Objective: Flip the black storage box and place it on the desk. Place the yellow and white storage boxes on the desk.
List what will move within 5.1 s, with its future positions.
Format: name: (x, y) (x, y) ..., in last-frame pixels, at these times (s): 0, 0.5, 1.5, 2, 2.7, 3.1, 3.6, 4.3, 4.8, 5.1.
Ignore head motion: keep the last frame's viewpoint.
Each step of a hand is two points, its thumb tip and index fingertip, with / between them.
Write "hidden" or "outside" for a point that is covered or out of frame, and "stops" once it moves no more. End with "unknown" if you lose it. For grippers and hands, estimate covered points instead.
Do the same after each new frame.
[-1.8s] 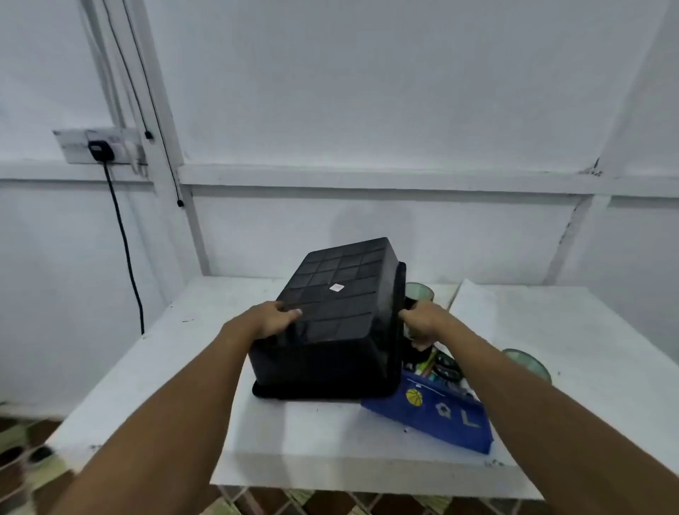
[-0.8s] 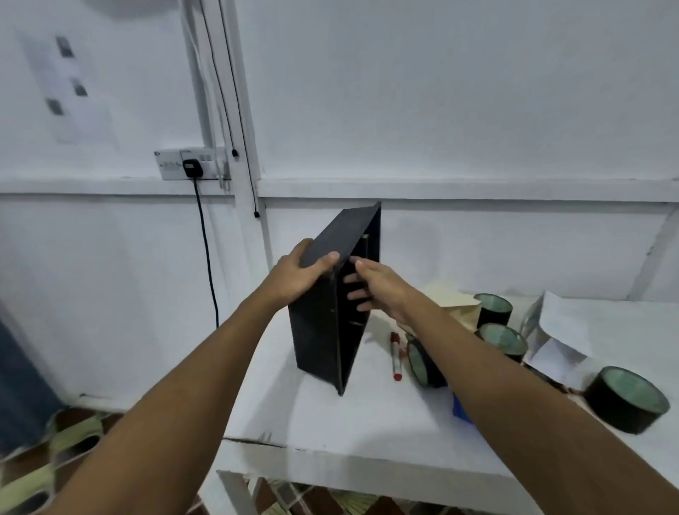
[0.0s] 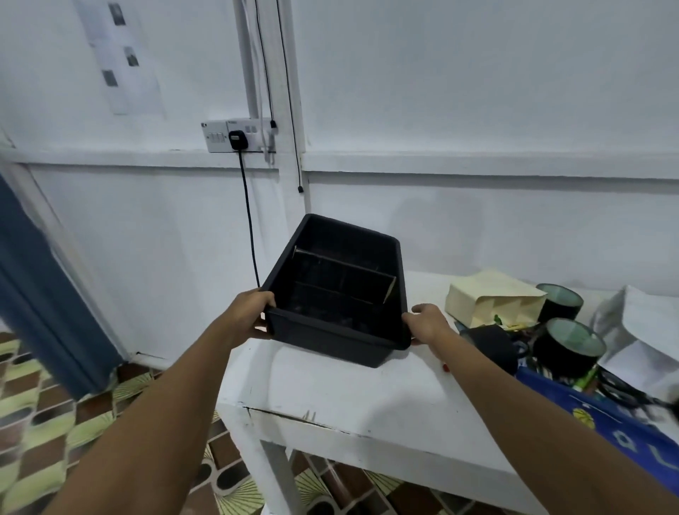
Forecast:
black storage box: (337, 290) (344, 297) (330, 304) (315, 292) stops
yellow storage box: (494, 299) (494, 299) (494, 299) (494, 299) (509, 287) (468, 262) (460, 244) (450, 259) (465, 255) (465, 255)
left hand: (271, 309)/(278, 304) (280, 323)/(285, 310) (259, 325)/(267, 305) (431, 267)/(425, 244) (488, 299)/(485, 273) (452, 268)/(448, 247) (434, 243)/(436, 245) (426, 278)/(431, 261) (475, 247)/(461, 233) (603, 265)/(587, 261)
right hand: (403, 317)/(413, 312) (398, 316)/(409, 300) (371, 336)/(392, 309) (483, 291)/(490, 270) (536, 292)/(527, 272) (492, 256)/(495, 243) (476, 254)/(480, 261) (454, 281)/(458, 259) (493, 259)/(500, 239) (643, 278)/(654, 265)

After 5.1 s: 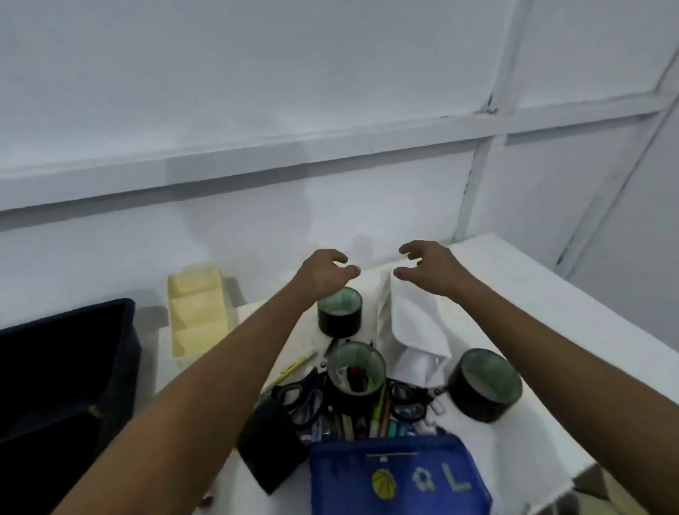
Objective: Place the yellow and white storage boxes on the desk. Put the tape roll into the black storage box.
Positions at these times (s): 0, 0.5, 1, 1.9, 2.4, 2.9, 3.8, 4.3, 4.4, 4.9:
white storage box: (414, 329) (418, 313) (359, 211) (264, 243) (263, 274) stops
black tape roll: (272, 446) (272, 446) (272, 446) (272, 446) (272, 446) (272, 446) (272, 446) (266, 442) (255, 440) outside
black tape roll: (339, 312) (339, 312) (339, 312) (339, 312) (339, 312) (339, 312) (331, 315) (332, 316) (322, 313) (95, 313)
left hand: (359, 268)/(347, 263) (407, 295)/(397, 296) (316, 208)/(323, 214) (259, 259)/(242, 211) (254, 289)/(244, 250) (251, 288)/(242, 260) (266, 403)/(230, 408) (276, 425)/(230, 388) (269, 420)/(226, 375) (10, 357)/outside
right hand: (394, 271)/(400, 250) (428, 297)/(431, 293) (378, 223)/(374, 195) (270, 220)/(265, 199) (281, 280)/(274, 227) (278, 279)/(274, 233) (331, 333)/(327, 313) (340, 325)/(335, 312) (332, 320)/(324, 307) (121, 317)/(105, 307)

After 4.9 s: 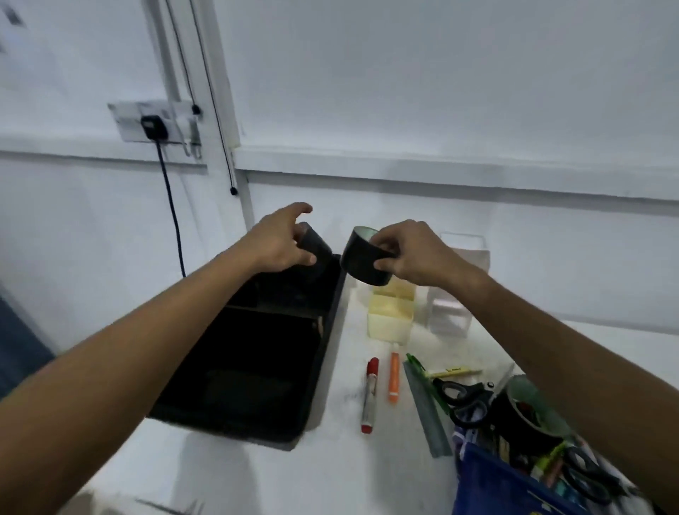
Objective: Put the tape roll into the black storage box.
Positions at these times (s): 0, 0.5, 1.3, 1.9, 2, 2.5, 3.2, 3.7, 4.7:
black tape roll: (311, 252) (251, 260) (262, 277) (263, 277) (264, 278) (261, 275) stops
black tape roll: (368, 256) (288, 261) (291, 276) (297, 281) (296, 281) (290, 276) (296, 277) stops
black tape roll: (530, 414) (530, 414) (530, 414) (530, 414) (530, 414) (530, 414) (530, 414) (536, 410) (309, 251)
black tape roll: outside outside outside outside outside outside outside outside (358, 266)
left hand: (318, 263)/(311, 210) (239, 275)/(245, 261) (251, 285)/(261, 280) (249, 284)/(260, 281) (248, 283)/(259, 281) (264, 267)/(272, 267) (523, 373)/(527, 355) (547, 451)/(532, 423) (306, 259)/(306, 254)
right hand: (378, 265)/(370, 255) (291, 272)/(289, 265) (296, 296)/(285, 291) (296, 300)/(283, 288) (293, 297)/(284, 287) (296, 279)/(294, 269) (594, 399)/(591, 383) outside (362, 277)/(362, 272)

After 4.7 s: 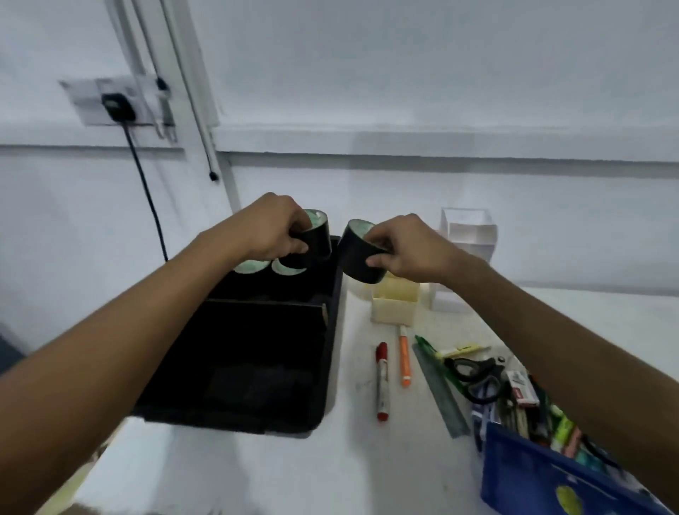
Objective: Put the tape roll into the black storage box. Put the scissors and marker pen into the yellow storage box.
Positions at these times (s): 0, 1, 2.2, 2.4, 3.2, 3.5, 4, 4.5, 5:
black tape roll: (307, 238) (262, 277) (260, 289) stops
black tape roll: (362, 251) (296, 279) (306, 290) stops
large black scissors: (477, 378) (477, 378) (477, 378) (477, 378) (477, 378) (485, 381) (492, 380) (488, 293) (388, 179)
small black scissors: (607, 441) (607, 441) (607, 441) (607, 441) (607, 441) (610, 435) (607, 433) (576, 326) (426, 197)
left hand: (305, 247)/(304, 241) (260, 297)/(256, 290) (289, 275)/(290, 272) (351, 277)/(350, 273) (461, 371)/(461, 347) (488, 419)/(496, 375) (496, 416)/(496, 378) (491, 279)/(504, 293) (396, 161)/(389, 176)
right hand: (368, 261)/(367, 257) (307, 299)/(313, 293) (318, 279)/(312, 274) (380, 287)/(371, 284) (520, 385)/(512, 374) (599, 466)/(581, 414) (607, 449)/(591, 421) (578, 312)/(562, 298) (442, 197)/(431, 184)

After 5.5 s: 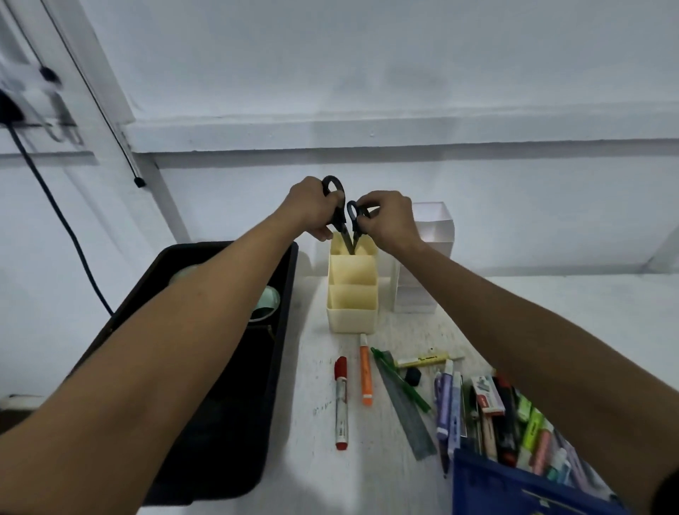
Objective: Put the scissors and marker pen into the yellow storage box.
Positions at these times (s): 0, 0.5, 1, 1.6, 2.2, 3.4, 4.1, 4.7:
large black scissors: (337, 210) (333, 231) (328, 232) stops
small black scissors: (358, 220) (352, 238) (345, 245) (350, 243) stops
white marker with red cap: (341, 402) (341, 402) (341, 402) (341, 402) (345, 387) (478, 360) (330, 243) (333, 264)
white marker with black cap: (670, 490) (670, 490) (670, 490) (670, 490) (670, 490) (629, 446) (412, 256) (350, 271)
left hand: (339, 196)/(335, 212) (335, 222)/(337, 238) (332, 223)/(327, 242) (390, 327)/(360, 301) (362, 419)/(343, 389) (479, 386)/(469, 356) (325, 226)/(321, 227) (331, 262)/(331, 266)
right hand: (361, 212)/(356, 208) (351, 235)/(351, 239) (355, 245)/(355, 230) (444, 365)/(432, 338) (512, 444)/(495, 414) (597, 437)/(604, 445) (416, 246)/(412, 241) (346, 274)/(351, 277)

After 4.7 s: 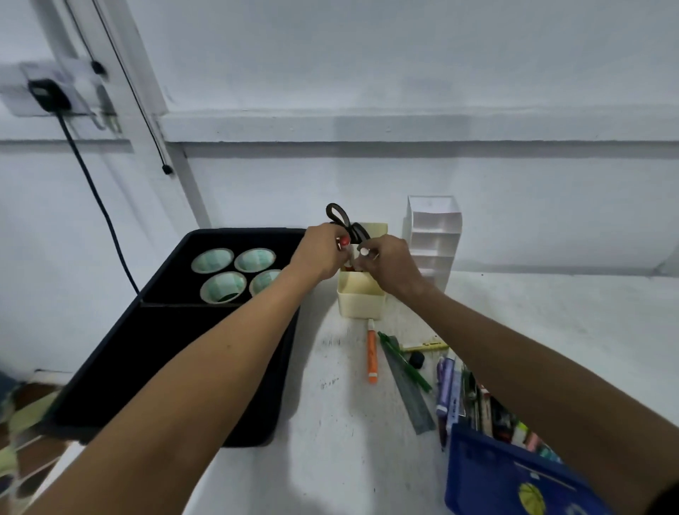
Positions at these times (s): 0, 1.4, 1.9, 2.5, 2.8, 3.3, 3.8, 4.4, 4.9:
black marker with red cap: (502, 420) (502, 420) (517, 394) (506, 362) (454, 306) (367, 230) (364, 251) (372, 260) (379, 269)
white marker with blue cap: (578, 425) (578, 425) (573, 411) (612, 364) (541, 314) (394, 241) (382, 258) (387, 263) (391, 269)
blue pencil pouch: (525, 478) (525, 478) (525, 478) (525, 478) (525, 478) (525, 478) (525, 478) (525, 478) (549, 514)
left hand: (344, 248)/(344, 251) (536, 402)/(535, 385) (525, 416)/(492, 410) (495, 342)/(484, 346) (452, 288)/(443, 295) (369, 223)/(365, 219) (362, 253)/(358, 256) (390, 287)/(386, 280) (486, 453)/(465, 416)
right hand: (358, 259)/(362, 262) (589, 427)/(593, 410) (569, 435)/(577, 419) (616, 362)/(617, 354) (545, 301)/(549, 302) (392, 228)/(393, 219) (381, 255)/(383, 243) (409, 290)/(406, 275) (538, 488)/(521, 440)

